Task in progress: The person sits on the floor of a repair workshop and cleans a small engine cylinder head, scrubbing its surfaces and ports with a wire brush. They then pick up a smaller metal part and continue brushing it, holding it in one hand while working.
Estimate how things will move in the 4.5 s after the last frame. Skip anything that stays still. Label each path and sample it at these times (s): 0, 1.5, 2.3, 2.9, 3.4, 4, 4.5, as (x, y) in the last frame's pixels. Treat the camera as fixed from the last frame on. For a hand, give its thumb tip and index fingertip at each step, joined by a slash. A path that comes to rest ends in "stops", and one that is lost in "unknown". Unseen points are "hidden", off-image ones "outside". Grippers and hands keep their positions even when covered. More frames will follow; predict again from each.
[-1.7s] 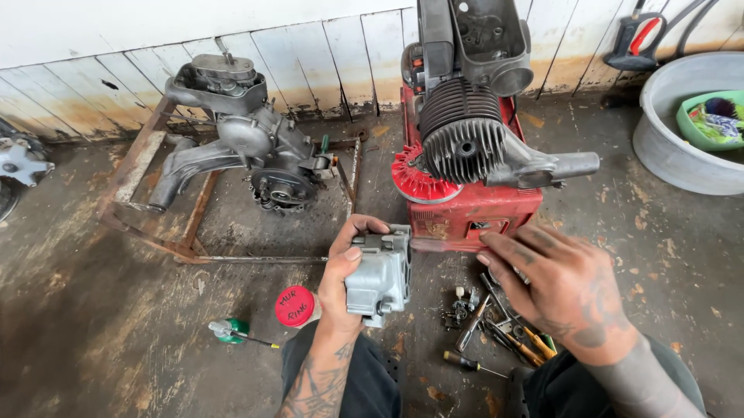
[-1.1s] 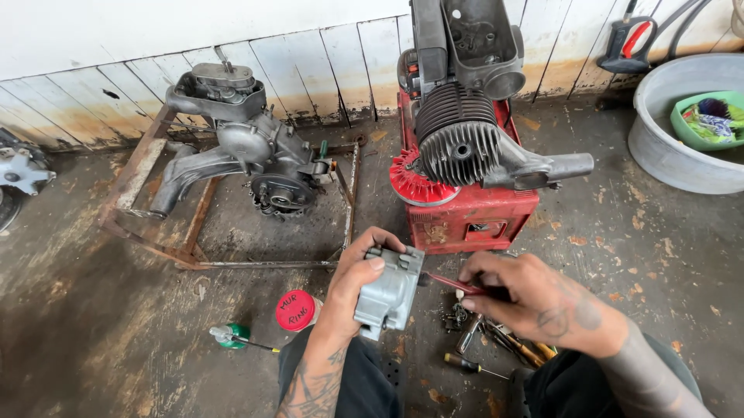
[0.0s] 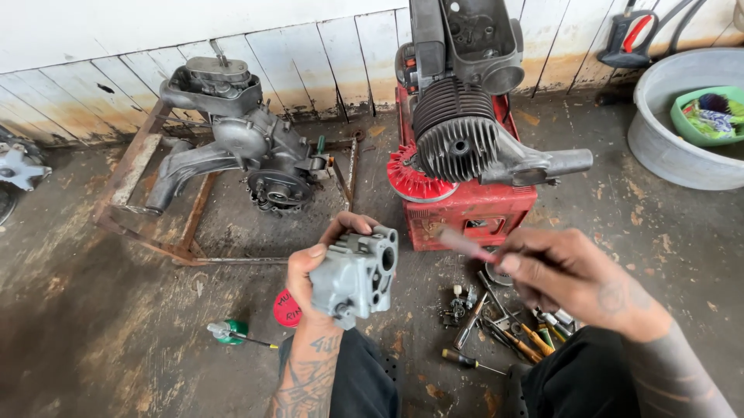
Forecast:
grey cast metal engine part with ports: (355, 276) (369, 260) (309, 253) (340, 324) (339, 349) (346, 345) (346, 345)
red-handled wire brush: (484, 254) (470, 233) (627, 224) (632, 296) (635, 336) (534, 324) (552, 319)
left hand: (316, 255)/(363, 233) (322, 223)/(380, 221) (286, 243)/(302, 225) (353, 341)/(341, 308) (350, 360)/(336, 325) (429, 332)/(446, 310) (434, 324)/(436, 321)
right hand: (504, 266)/(513, 288) (484, 241)/(479, 228) (643, 234)/(649, 224) unknown

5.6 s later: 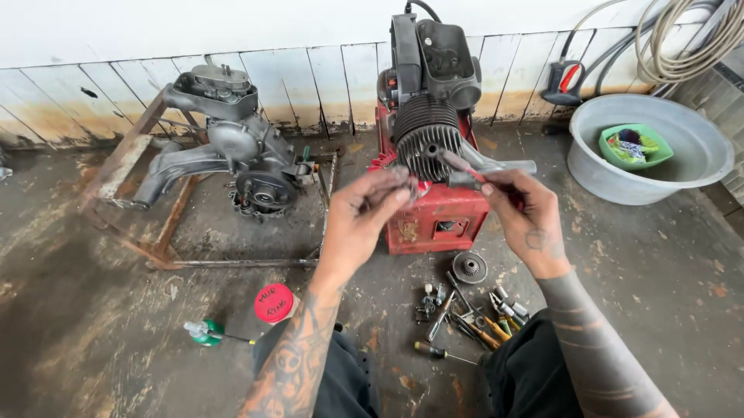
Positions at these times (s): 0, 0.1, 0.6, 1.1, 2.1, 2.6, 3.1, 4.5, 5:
red-handled wire brush: (480, 178) (450, 197) (492, 169) (465, 187) (493, 168) (475, 183) (479, 190) hidden (565, 364)
small coil spring: (410, 186) (412, 181) (416, 162) (436, 184) (420, 171) (420, 180) (419, 183) (333, 316) (328, 322)
left hand: (410, 196)/(408, 173) (418, 203)/(413, 180) (421, 191)/(421, 177) (422, 204)/(421, 183) (406, 194)/(397, 186) (410, 198)/(403, 189) (409, 197)/(418, 197) (333, 332)/(335, 324) (375, 330)/(382, 314)
right hand: (475, 195)/(478, 182) (457, 197)/(460, 183) (490, 177)/(488, 169) (469, 189)/(471, 179) (494, 178)/(495, 168) (484, 184)/(484, 176) (481, 198)/(484, 181) unknown

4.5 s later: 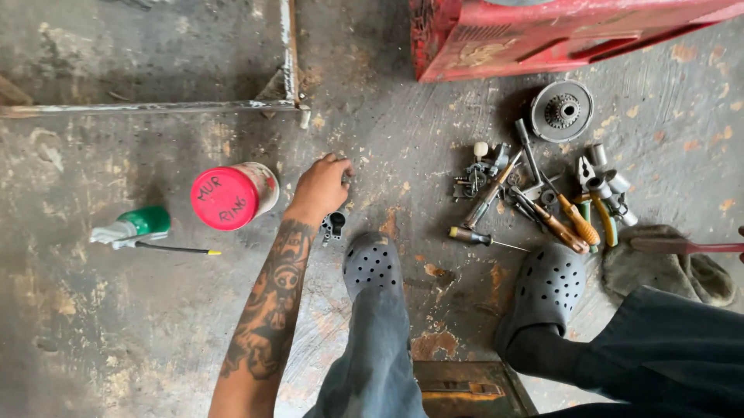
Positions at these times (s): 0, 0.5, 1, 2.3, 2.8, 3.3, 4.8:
red-handled wire brush: hidden (691, 261) (706, 273) (697, 273) (696, 276) (698, 272) hidden
small coil spring: (346, 178) (341, 195) (341, 195) (341, 195) (341, 195) (341, 195) hidden
left hand: (346, 188)/(348, 177) (407, 188)/(417, 164) (459, 191)/(467, 176) (447, 182)/(448, 176) (445, 182)/(447, 175) (438, 177)/(437, 155) unknown

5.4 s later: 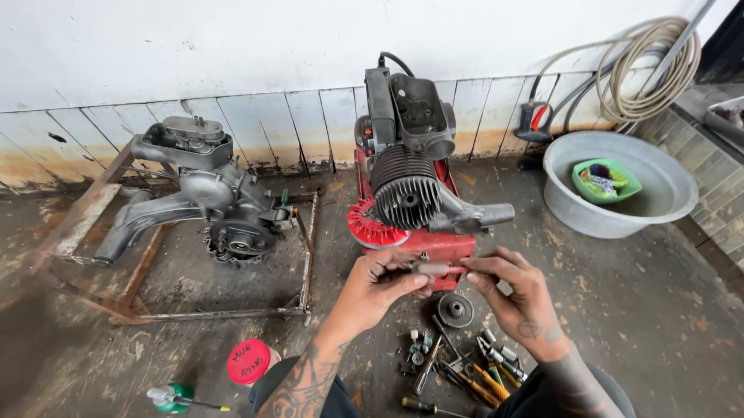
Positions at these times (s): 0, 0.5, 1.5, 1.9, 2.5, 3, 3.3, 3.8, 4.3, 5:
red-handled wire brush: (463, 269) (465, 270) (475, 274) (482, 262) (477, 273) (474, 276) (485, 259) (480, 264) (475, 266) (483, 260)
small metal valve with brass tip: (412, 267) (414, 264) (421, 268) (421, 270) (418, 275) (419, 280) (418, 274) (412, 266) stops
left hand: (420, 282)/(423, 259) (420, 283)/(418, 262) (426, 285)/(419, 269) (424, 287)/(419, 271) (423, 289)/(416, 275) (424, 292)/(418, 277) (417, 292)/(417, 274) (407, 275)/(420, 266) stops
right hand: (469, 283)/(464, 266) (472, 279)/(465, 262) (478, 276)/(474, 269) (489, 265)/(484, 256) (481, 275)/(477, 267) (478, 278)/(474, 271) (493, 269)/(488, 254) (484, 273)/(482, 260) (482, 274)/(479, 261) (493, 265)/(491, 250)

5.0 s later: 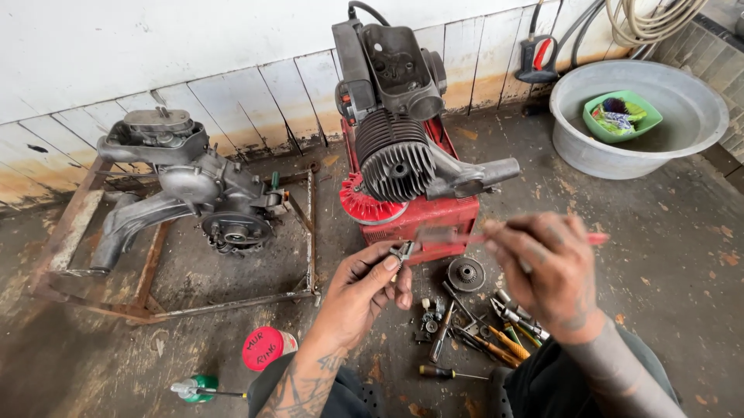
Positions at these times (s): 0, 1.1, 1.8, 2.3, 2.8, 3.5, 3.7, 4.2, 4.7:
red-handled wire brush: (479, 237) (482, 242) (481, 263) (474, 265) (472, 268) (477, 264) (477, 264) (470, 270) (468, 277)
small metal valve with brass tip: (402, 252) (407, 261) (413, 267) (408, 270) (405, 264) (404, 267) (405, 272) (411, 267) (411, 270)
left hand: (393, 262)/(412, 250) (400, 273)/(415, 264) (411, 285)/(419, 257) (415, 285)/(422, 238) (405, 273)/(409, 249) (406, 273)/(402, 261) (400, 271)/(401, 257) (409, 278)/(408, 263) (411, 278)/(409, 266)
right hand: (490, 241)/(487, 225) (492, 246)/(488, 230) (487, 265)/(485, 250) (481, 271)/(474, 256) (480, 278)/(470, 264) (486, 274)/(476, 260) (483, 274)/(475, 261) (483, 281)/(469, 262) (475, 288)/(464, 270)

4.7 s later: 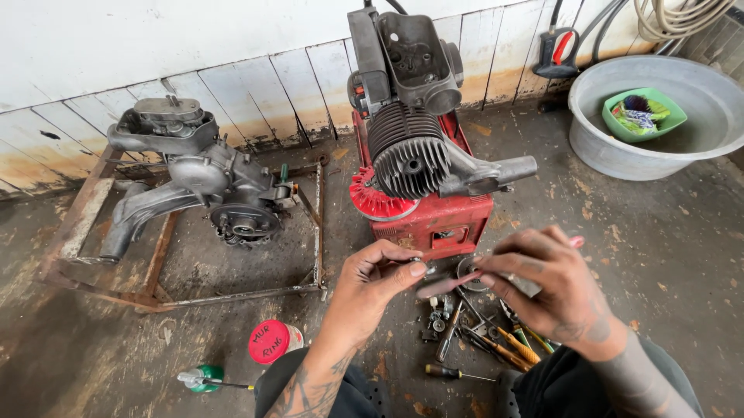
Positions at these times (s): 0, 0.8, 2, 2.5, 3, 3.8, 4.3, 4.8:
red-handled wire brush: (479, 274) (494, 252) (546, 251) (566, 302) (578, 334) (517, 330) (510, 320) (499, 291)
small metal valve with brass tip: (421, 266) (417, 263) (308, 252) (308, 344) (332, 356) (338, 354) stops
left hand: (420, 273)/(418, 262) (407, 261)/(409, 249) (292, 252)/(295, 234) (322, 357)/(320, 347) (330, 365)/(334, 359) (422, 370)/(421, 357) (426, 354)/(427, 353) (413, 325)/(406, 322)
right hand: (486, 285)/(475, 267) (498, 267)/(492, 253) (563, 262)/(553, 245) unknown

